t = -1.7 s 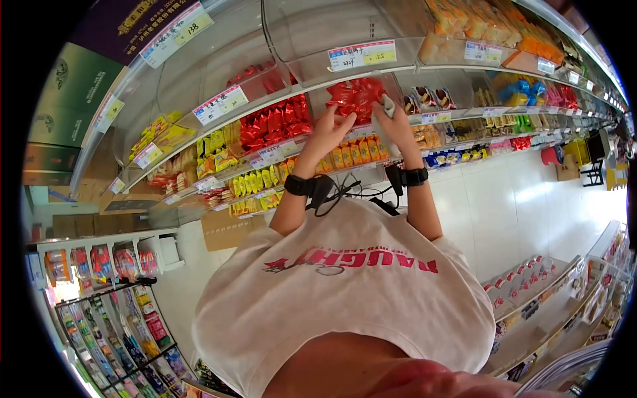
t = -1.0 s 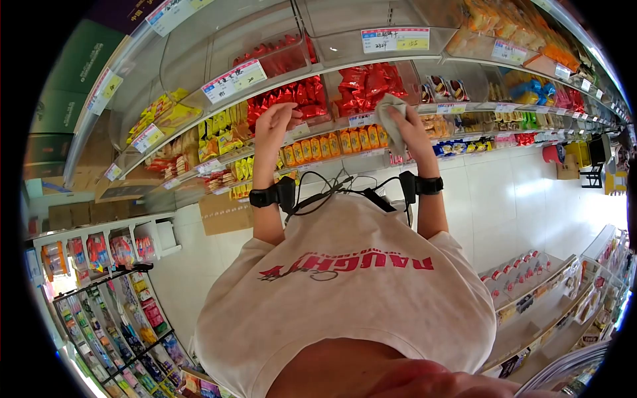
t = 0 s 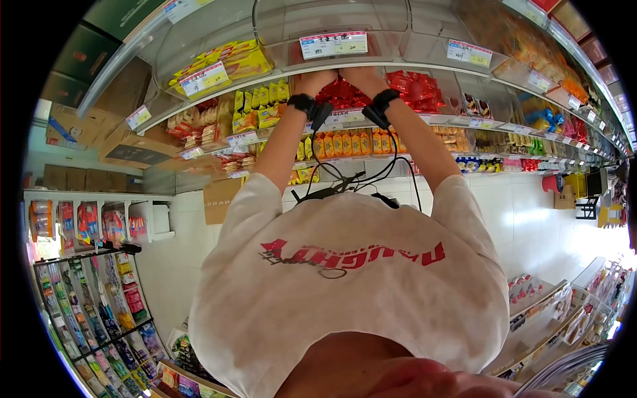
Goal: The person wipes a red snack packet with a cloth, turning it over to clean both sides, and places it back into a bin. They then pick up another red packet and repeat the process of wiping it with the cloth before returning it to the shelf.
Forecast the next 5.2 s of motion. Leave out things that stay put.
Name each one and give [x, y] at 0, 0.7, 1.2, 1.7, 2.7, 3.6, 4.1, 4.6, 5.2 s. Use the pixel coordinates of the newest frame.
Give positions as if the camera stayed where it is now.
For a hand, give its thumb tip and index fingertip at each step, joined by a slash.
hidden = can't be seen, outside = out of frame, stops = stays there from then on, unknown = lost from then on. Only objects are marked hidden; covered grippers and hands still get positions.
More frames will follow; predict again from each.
grey cloth: hidden hidden hidden hidden hidden [391, 104] [394, 108] [397, 108] [397, 90]
left hand: [337, 66]/[335, 57] [330, 81]/[331, 58] [330, 61]/[323, 57] [322, 72]/[310, 58] [339, 86]/[327, 59] [339, 84]/[330, 60] [343, 87]/[349, 70] [353, 93]/[354, 79] [349, 98]/[356, 85]
right hand: [337, 61]/[340, 54] [350, 90]/[342, 72] [348, 64]/[348, 45] [369, 88]/[356, 65] [367, 86]/[356, 64] [358, 102]/[343, 92] [367, 102]/[356, 76] [368, 109]/[365, 79] [391, 90]/[402, 71]

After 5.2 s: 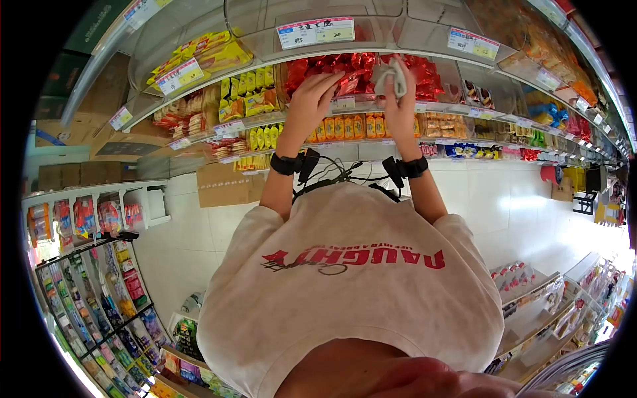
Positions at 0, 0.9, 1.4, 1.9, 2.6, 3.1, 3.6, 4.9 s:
grey cloth: [389, 80] [344, 106] [399, 114] [434, 130] [457, 169] [462, 158] [435, 154] [410, 151]
red snack packet: [346, 84] [316, 126] [364, 130] [410, 121] [440, 161] [435, 168] [404, 159] [391, 141]
left hand: [336, 88]/[343, 74] [309, 110]/[307, 111] [367, 128]/[364, 111] [405, 120]/[395, 110] [456, 166]/[452, 154] [437, 161]/[435, 152] [407, 158]/[402, 143] [400, 145]/[395, 127]
right hand: [383, 79]/[396, 58] [340, 106]/[341, 95] [393, 110]/[389, 100] [425, 132]/[427, 126] [471, 155]/[457, 143] [457, 160]/[451, 153] [420, 149]/[418, 133] [414, 140]/[402, 128]

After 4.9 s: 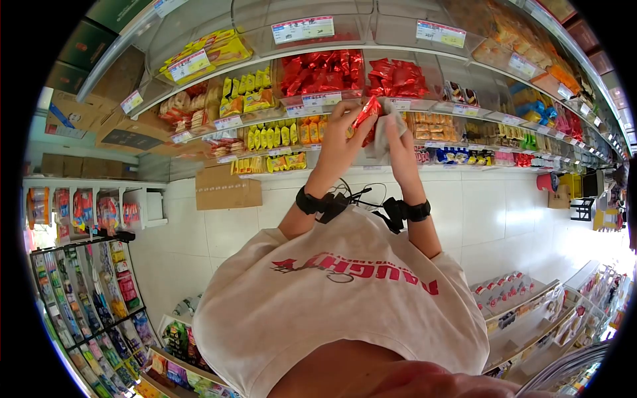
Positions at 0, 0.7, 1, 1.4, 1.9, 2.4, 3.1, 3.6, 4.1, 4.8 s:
grey cloth: [386, 129] [387, 136] [397, 134] [390, 141] [391, 128] [398, 124] [327, 123] [313, 125] [349, 108] [448, 86]
red snack packet: [366, 117] [368, 112] [372, 114] [369, 111] [369, 119] [366, 124] [313, 128] [292, 132] [329, 122] [422, 97]
left hand: [374, 120]/[370, 106] [361, 108]/[356, 96] [364, 112]/[359, 97] [366, 117]/[359, 93] [371, 121]/[363, 91] [365, 122]/[352, 109] [316, 140]/[316, 121] [287, 129]/[294, 121] [326, 109]/[326, 106] [412, 85]/[410, 96]
right hand: [388, 117]/[379, 111] [384, 121]/[381, 111] [390, 119]/[389, 113] [378, 129]/[378, 120] [378, 127]/[381, 111] [385, 122]/[384, 122] [342, 109]/[323, 108] [301, 120]/[301, 119] [343, 106]/[342, 100] [444, 83]/[442, 79]

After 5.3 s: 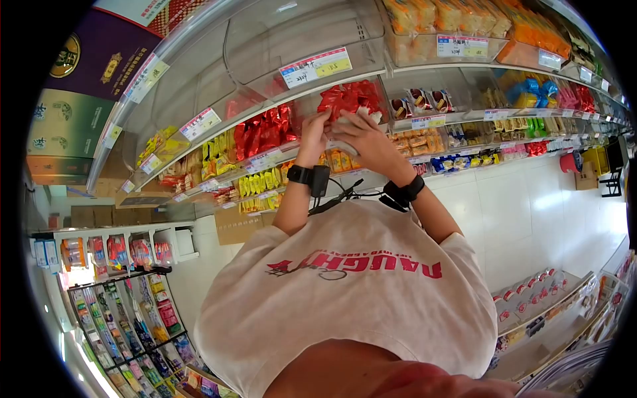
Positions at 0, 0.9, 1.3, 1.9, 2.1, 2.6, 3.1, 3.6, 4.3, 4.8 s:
grey cloth: [360, 121] [320, 115] [268, 146] [251, 160] [249, 159] [277, 162] [303, 179] [349, 170] [305, 181] [286, 195]
red snack packet: hidden hidden [251, 143] [234, 162] [235, 171] [259, 172] [279, 171] [321, 172] [270, 189] [262, 189]
left hand: [327, 109]/[334, 110] [261, 137]/[255, 128] [249, 150]/[244, 141] [227, 167]/[228, 157] [227, 172]/[229, 163] [244, 165]/[251, 162] [263, 165]/[273, 165] [305, 174]/[299, 167] [272, 187]/[271, 162] [251, 186]/[258, 180]
right hand: [346, 146]/[337, 132] [315, 117]/[314, 107] [266, 135]/[273, 133] [242, 159]/[250, 151] [241, 161]/[247, 156] [267, 163]/[276, 144] [291, 184]/[291, 176] [336, 171]/[335, 169] [303, 188]/[302, 169] [277, 188]/[278, 182]

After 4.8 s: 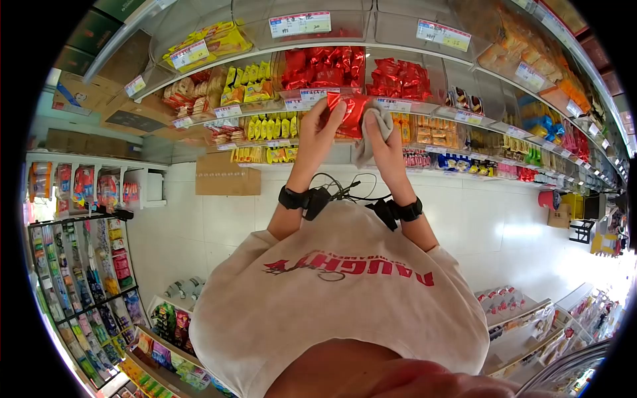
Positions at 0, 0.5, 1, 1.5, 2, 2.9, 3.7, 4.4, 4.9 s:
grey cloth: [374, 127] [371, 137] [383, 130] [401, 120] [398, 128] [375, 144] [389, 137] [355, 150] [365, 143]
red snack packet: [348, 113] [337, 113] [353, 123] [360, 128] [360, 128] [350, 153] [349, 135] [341, 118] [343, 130]
left hand: [344, 105]/[345, 104] [334, 107]/[334, 101] [361, 128]/[362, 104] [353, 133]/[351, 113] [346, 125]/[348, 115] [350, 137]/[352, 130] [343, 131]/[340, 122] [336, 117]/[347, 114] [342, 126]/[345, 118]
right hand: [371, 117]/[364, 113] [362, 131]/[362, 120] [378, 117]/[378, 108] [412, 114]/[399, 107] [385, 121]/[388, 110] [361, 140]/[363, 129] [394, 126]/[388, 121] [357, 154]/[357, 134] [356, 135]/[357, 129]

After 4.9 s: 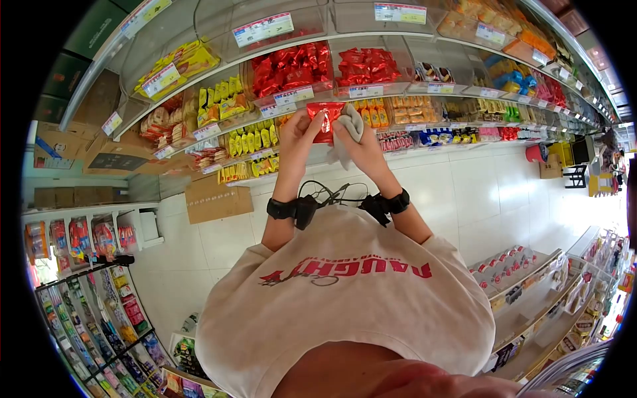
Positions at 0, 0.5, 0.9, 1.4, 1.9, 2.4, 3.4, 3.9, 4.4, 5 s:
grey cloth: [347, 129] [355, 121] [352, 118] [310, 117] [293, 136] [352, 107] [380, 79] [364, 75] [328, 59] [291, 68]
red snack packet: [323, 121] [326, 118] [324, 120] [284, 137] [274, 126] [333, 94] [365, 68] hidden hidden hidden
red snack packet: hidden hidden hidden hidden hidden hidden hidden hidden [273, 81] [257, 89]
left hand: [322, 117]/[322, 110] [325, 127]/[322, 112] [322, 133]/[315, 110] [285, 142]/[281, 128] [281, 143]/[281, 124] [327, 100]/[323, 93] [369, 72]/[357, 56] [348, 68]/[342, 71] [284, 85]/[270, 74] [243, 84]/[248, 84]
right hand: [337, 122]/[337, 117] [351, 108]/[349, 103] [345, 105]/[341, 97] [291, 115]/[294, 110] [292, 114]/[289, 110] [342, 90]/[339, 92] [378, 83]/[379, 68] [360, 73]/[362, 73] [324, 58]/[324, 50] [291, 63]/[294, 55]

